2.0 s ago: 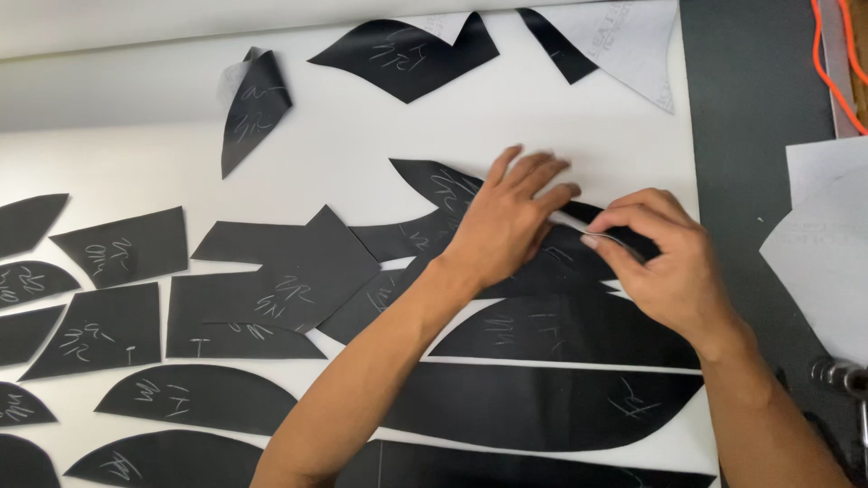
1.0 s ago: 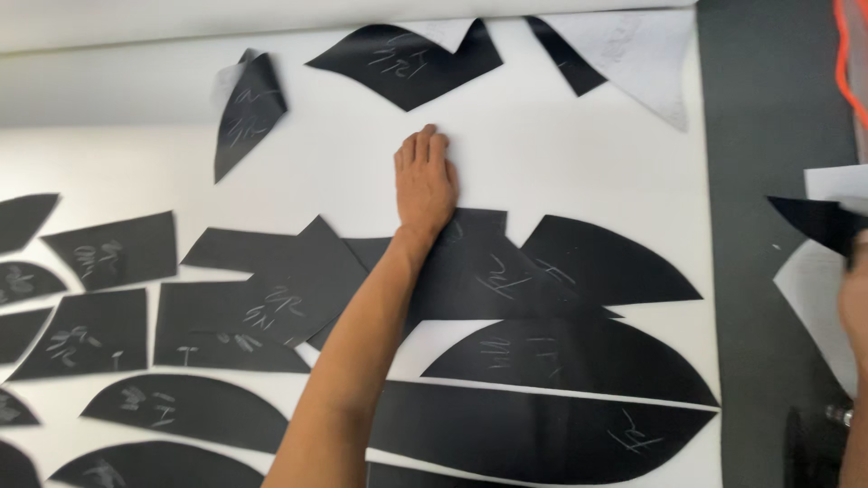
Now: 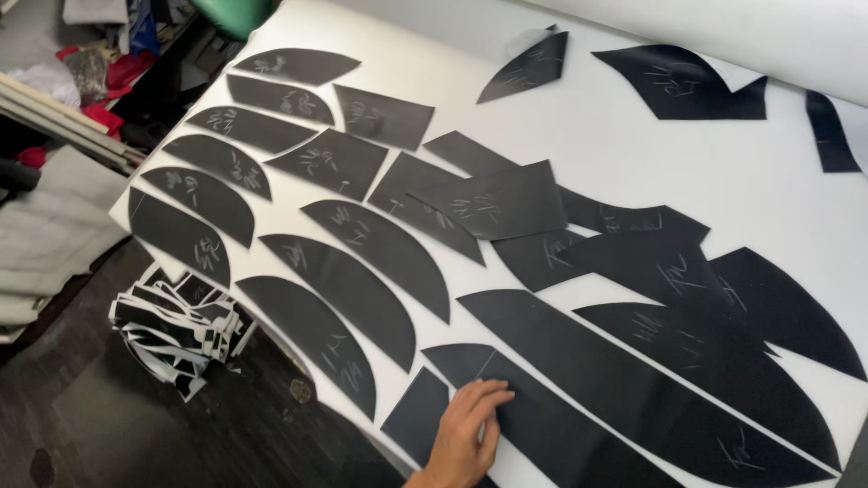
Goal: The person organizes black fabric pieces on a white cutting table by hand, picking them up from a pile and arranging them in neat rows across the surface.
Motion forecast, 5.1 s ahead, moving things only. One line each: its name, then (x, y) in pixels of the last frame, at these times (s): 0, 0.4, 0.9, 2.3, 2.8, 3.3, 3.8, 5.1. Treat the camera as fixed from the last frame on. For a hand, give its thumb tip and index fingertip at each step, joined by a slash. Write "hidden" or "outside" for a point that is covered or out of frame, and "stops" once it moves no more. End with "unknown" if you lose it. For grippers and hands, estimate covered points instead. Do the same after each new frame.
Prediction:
black leaf-shaped fabric piece: hidden hidden (376, 336) (263, 70) (313, 64) (310, 61) (309, 57) (329, 42)
long black curved fabric strip: (529, 65) (529, 65) (529, 65) (529, 65) (529, 65) (529, 65) (529, 65) (490, 89)
left hand: (491, 414)/(506, 395) (467, 398)/(483, 385) (332, 360)/(343, 269) (244, 36)/(247, 41) (287, 58)/(287, 65) (277, 52)/(279, 62) (281, 51)/(277, 63) (365, 57)/outside

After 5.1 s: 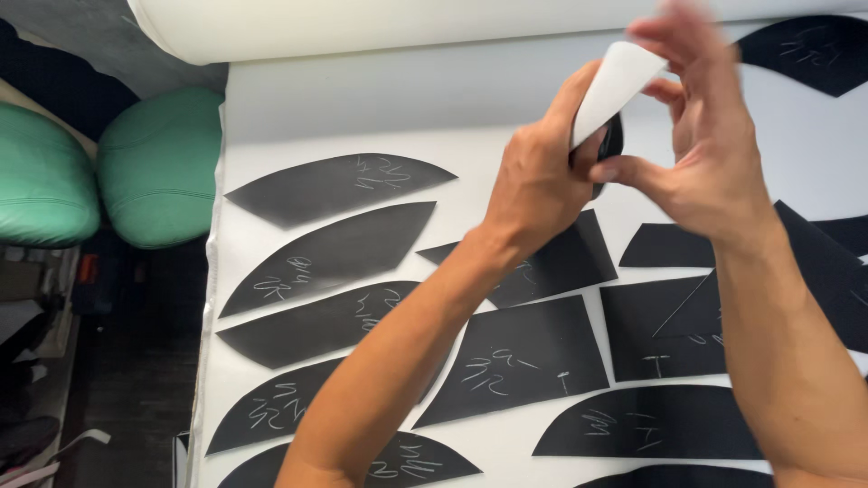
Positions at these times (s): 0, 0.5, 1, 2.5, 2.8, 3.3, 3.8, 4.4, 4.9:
long black curved fabric strip: (606, 106) (567, 170) (585, 158) (574, 181) (569, 179) (559, 140) stops
left hand: (588, 154)/(592, 62) (473, 156)/(468, 165) (438, 186)/(434, 193) (434, 211)/(428, 217) (435, 207)/(426, 213) (468, 181)/(456, 149) (655, 236)/(652, 210) (648, 240)/(645, 215) (628, 247)/(629, 221)
right hand: (591, 180)/(618, 73) (666, 181)/(661, 164) (693, 151)/(698, 154) (680, 171)/(688, 176) (696, 173)/(707, 166) (830, 197)/(833, 189) (806, 145)/(808, 131) outside outside

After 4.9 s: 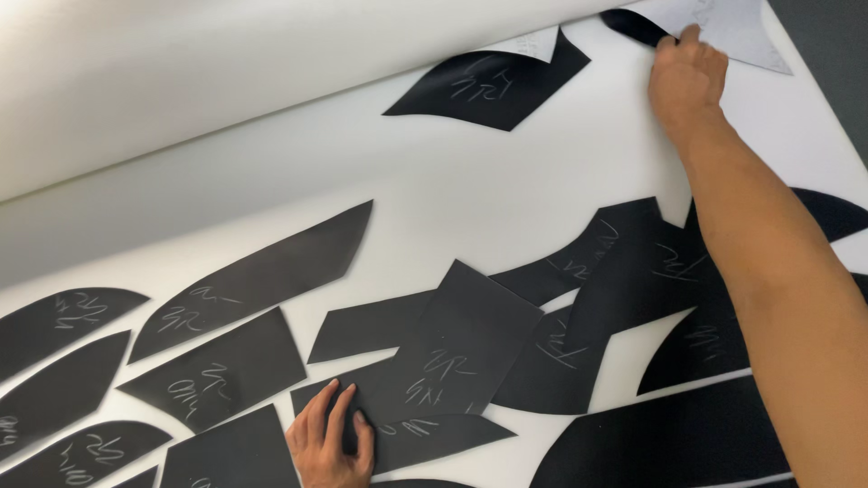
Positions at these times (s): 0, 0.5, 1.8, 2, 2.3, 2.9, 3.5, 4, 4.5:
black flared fabric panel with white backing: (685, 33) (616, 91) (467, 269) (450, 277) (450, 270) (464, 277) stops
black tapered fabric panel with pointed tip: (454, 346) (454, 346) (454, 346) (454, 346) (454, 346) (454, 346) (515, 426) outside outside
left hand: (359, 417)/(351, 390) (377, 422)/(364, 399) (355, 346)/(352, 340) (349, 349)/(341, 349) (342, 352)/(334, 349) (381, 423)/(367, 408) (461, 459)/(418, 430) outside (670, 305)/(655, 292)
right hand: (675, 67)/(680, 63) outside/(641, 2) (529, 215)/(533, 212) (506, 217)/(518, 214) (518, 218)/(522, 216) (520, 333)/(538, 326) (583, 415)/(593, 398) outside outside

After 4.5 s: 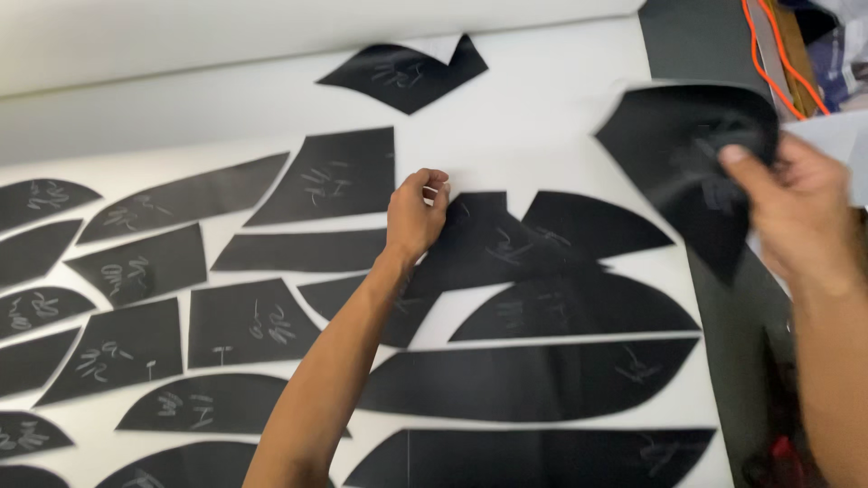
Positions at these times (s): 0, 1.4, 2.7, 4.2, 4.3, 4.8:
black tapered fabric panel with pointed tip: (694, 163) (506, 130) (477, 94) stops
wide black fabric panel with curved edge: (403, 75) (403, 75) (403, 75) (582, 85) (587, 93) (598, 80)
black angular fabric panel: (499, 251) (499, 251) (513, 255) (495, 275) stops
left hand: (444, 188)/(441, 181) (446, 162)/(431, 154) (444, 190)/(440, 180) (554, 109)/(555, 94) (549, 113)/(551, 97) (394, 105)/(390, 103)
right hand: (726, 153)/(725, 136) (542, 108)/(540, 90) (523, 221)/(540, 206) (635, 95)/(646, 76) (636, 107)/(653, 88) (663, 101)/(666, 95)

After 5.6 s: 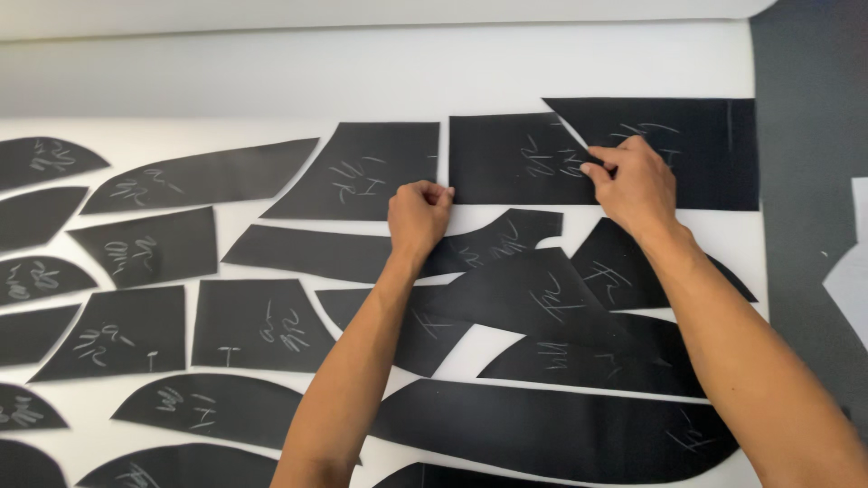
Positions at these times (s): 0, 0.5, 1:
right hand: (587, 172)/(592, 157) (584, 174)/(598, 171) (603, 194)/(617, 192)

